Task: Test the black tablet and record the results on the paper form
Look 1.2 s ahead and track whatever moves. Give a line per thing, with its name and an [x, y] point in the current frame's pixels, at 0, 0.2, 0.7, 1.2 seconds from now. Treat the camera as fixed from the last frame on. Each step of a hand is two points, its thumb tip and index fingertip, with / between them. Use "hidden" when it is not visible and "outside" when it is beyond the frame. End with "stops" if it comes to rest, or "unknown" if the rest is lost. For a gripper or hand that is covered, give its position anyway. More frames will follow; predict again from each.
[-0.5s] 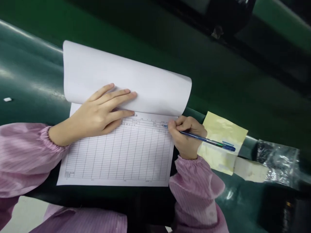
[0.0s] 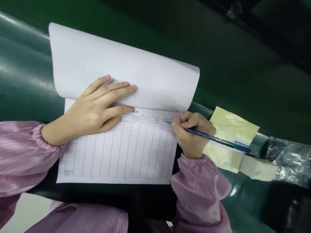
blue ballpoint pen: [208, 137] [208, 137] [209, 137] [199, 128]
right hand: [173, 117]/[188, 132] [173, 116]/[187, 132] [174, 116]/[189, 132] [165, 110]/[181, 126]

